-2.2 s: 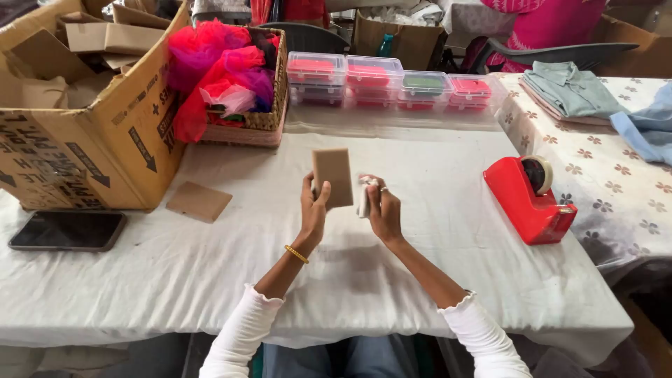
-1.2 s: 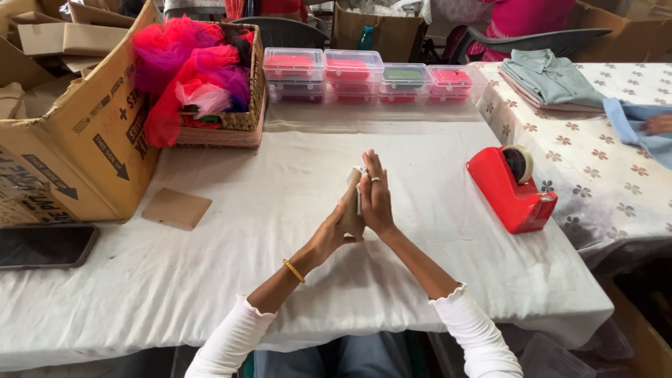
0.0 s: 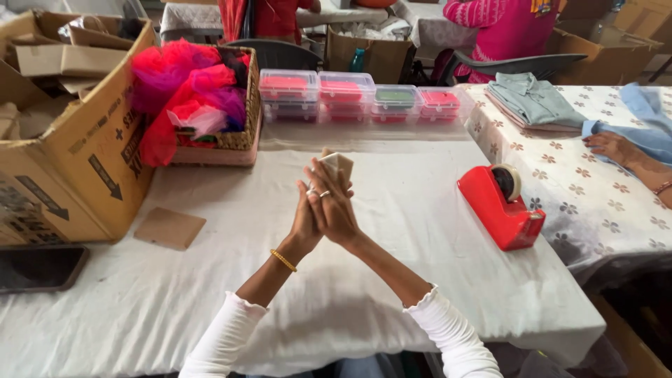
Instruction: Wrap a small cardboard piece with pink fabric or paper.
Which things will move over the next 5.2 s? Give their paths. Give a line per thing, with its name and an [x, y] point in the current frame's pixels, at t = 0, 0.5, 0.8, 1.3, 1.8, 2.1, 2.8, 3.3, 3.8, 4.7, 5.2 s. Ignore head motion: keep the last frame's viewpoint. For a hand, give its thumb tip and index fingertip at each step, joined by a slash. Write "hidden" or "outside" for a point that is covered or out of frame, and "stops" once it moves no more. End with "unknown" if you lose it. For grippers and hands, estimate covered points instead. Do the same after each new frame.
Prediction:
small brown cardboard block: [336, 176] [331, 185] [328, 213] [327, 220] [335, 201] [337, 202] [328, 204] [326, 208] [344, 196] [332, 198] [338, 192]
small white cloth: [327, 171] [324, 178] [335, 184] [322, 200] [322, 200] [323, 197] [334, 191] [332, 195] [323, 196] [330, 189] [315, 193]
left hand: [298, 181]/[334, 171] [296, 180]/[335, 180] [301, 194]/[329, 201] [325, 204]/[332, 208] [329, 224]/[321, 197] [326, 226]/[317, 197] [333, 224]/[326, 201] [331, 225]/[323, 202] [333, 217]/[330, 198] [330, 212]/[319, 189] [327, 218]/[321, 193]
right hand: [312, 193]/[307, 168] [311, 201]/[304, 182] [323, 197]/[320, 188] [331, 205]/[318, 190] [326, 207]/[317, 192] [328, 218]/[322, 207] [337, 199]/[333, 185] [334, 192]/[321, 188] [328, 196]/[316, 190] [336, 196]/[325, 178] [326, 200]/[311, 187]

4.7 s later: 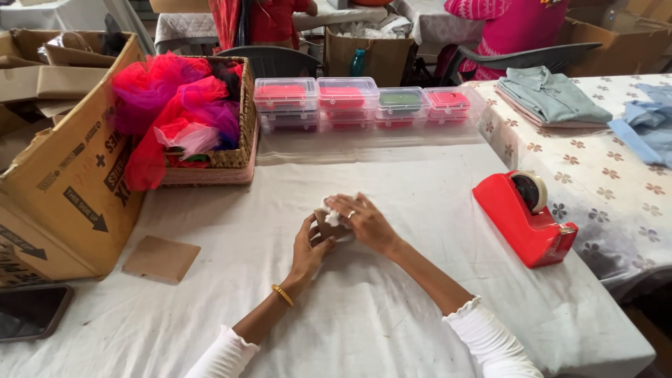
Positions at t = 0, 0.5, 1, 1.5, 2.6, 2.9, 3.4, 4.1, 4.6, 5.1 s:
small brown cardboard block: [335, 222] [341, 215] [340, 215] [338, 221] [327, 225] [329, 226] [327, 233] [323, 222] stops
small white cloth: [332, 213] [316, 219] [318, 224] [346, 194] [320, 206] [330, 202] [322, 219] [334, 203] [336, 207] [337, 213]
left hand: [333, 238]/[321, 212] [331, 243]/[323, 217] [335, 242]/[322, 213] [336, 231]/[330, 212] [338, 237]/[334, 225] [337, 237]/[333, 225] [339, 238]/[332, 220] [333, 234]/[328, 225] stops
right hand: [339, 221]/[326, 202] [328, 225]/[312, 213] [333, 224]/[311, 214] [357, 200]/[346, 180] [332, 218]/[321, 200] [343, 211]/[333, 191] [335, 217]/[313, 207] [339, 206]/[333, 189] [344, 215]/[338, 200] [343, 216]/[338, 208]

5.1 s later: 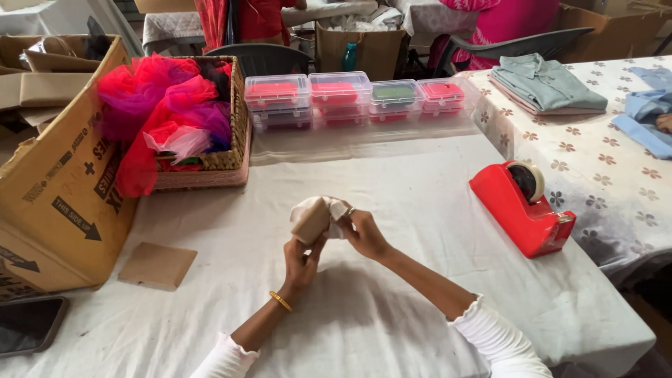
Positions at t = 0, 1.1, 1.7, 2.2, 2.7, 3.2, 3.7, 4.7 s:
small brown cardboard block: [312, 222] [328, 224] [333, 222] [334, 221] [338, 222] [332, 220] stops
small white cloth: [330, 213] [334, 198] [343, 199] [317, 219] [324, 221] [317, 227] [347, 208] [346, 207]
left hand: [323, 237]/[321, 230] [331, 235]/[323, 213] [331, 239]/[326, 212] [340, 253]/[324, 216] [340, 256]/[304, 201] [336, 253]/[300, 201] [334, 249]/[324, 211] [328, 244]/[323, 210]
right hand: [336, 216]/[331, 208] [343, 206]/[337, 183] [353, 199]/[343, 183] [321, 242]/[311, 224] [319, 250]/[310, 230] [326, 237]/[321, 224] [343, 214]/[341, 197] [346, 214]/[333, 194]

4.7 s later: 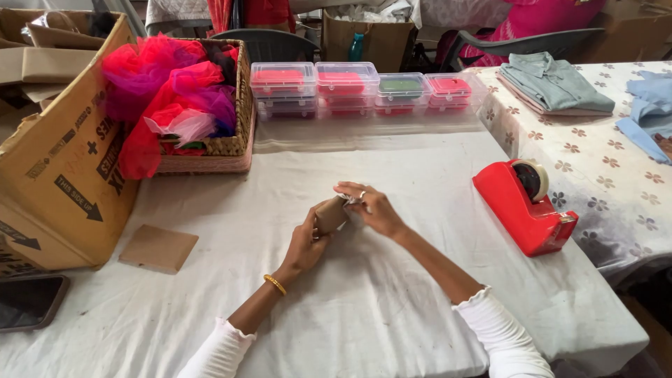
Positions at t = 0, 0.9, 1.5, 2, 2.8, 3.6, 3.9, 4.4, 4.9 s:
small white cloth: [350, 198] [330, 201] [339, 203] [341, 199] [334, 206] [337, 195] [317, 205] [356, 190] [340, 183]
left hand: [330, 234]/[327, 200] [330, 234]/[319, 207] [334, 229]/[322, 210] [335, 235]/[315, 192] [333, 240]/[317, 198] [334, 235]/[325, 202] stops
right hand: [350, 205]/[338, 184] [326, 218]/[316, 199] [336, 213]/[329, 187] [339, 207]/[334, 187] [332, 209]/[324, 195] [341, 205]/[333, 184] [337, 214]/[313, 198] [358, 191]/[353, 179] [350, 195]/[342, 176]

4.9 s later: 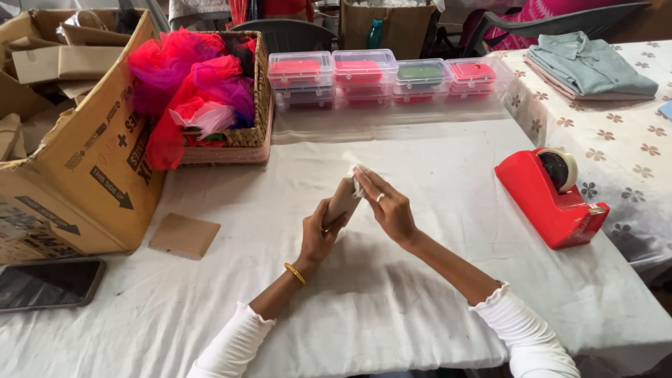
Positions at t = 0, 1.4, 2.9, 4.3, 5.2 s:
small brown cardboard block: [342, 203] [336, 196] [353, 179] [356, 201] [348, 201]
small white cloth: [355, 175] [336, 182] [342, 185] [367, 180] [359, 188]
left hand: [344, 215]/[342, 200] [322, 185]/[343, 175] [337, 192]/[352, 178] [340, 191]/[355, 176] [337, 190]/[337, 170]
right hand: [366, 187]/[358, 168] [340, 190]/[342, 162] [343, 193]/[344, 164] [374, 172]/[375, 147] [363, 180]/[363, 164]

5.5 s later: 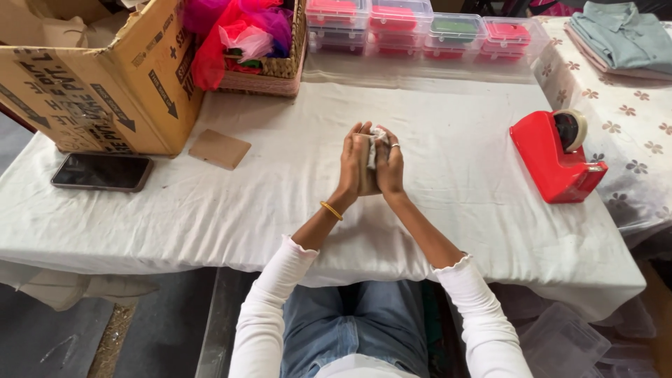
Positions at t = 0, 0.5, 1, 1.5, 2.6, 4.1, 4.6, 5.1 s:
small brown cardboard block: [366, 168] [384, 147] [355, 134] [342, 129] [375, 169] [334, 136] [333, 134] [364, 151]
small white cloth: [375, 145] [398, 128] [356, 134] [344, 136] [381, 141] [342, 141] [349, 142] [378, 134]
left hand: [356, 135]/[360, 121] [379, 143]/[385, 144] [333, 131]/[364, 126] [326, 129]/[354, 118] [365, 147]/[391, 155] [312, 128]/[341, 124] [327, 128]/[341, 124] [363, 142]/[365, 138]
right hand: [379, 139]/[378, 127] [405, 126]/[407, 107] [349, 157]/[346, 129] [342, 161]/[335, 132] [383, 134]/[383, 115] [337, 164]/[331, 139] [353, 149]/[355, 121] [385, 130]/[383, 125]

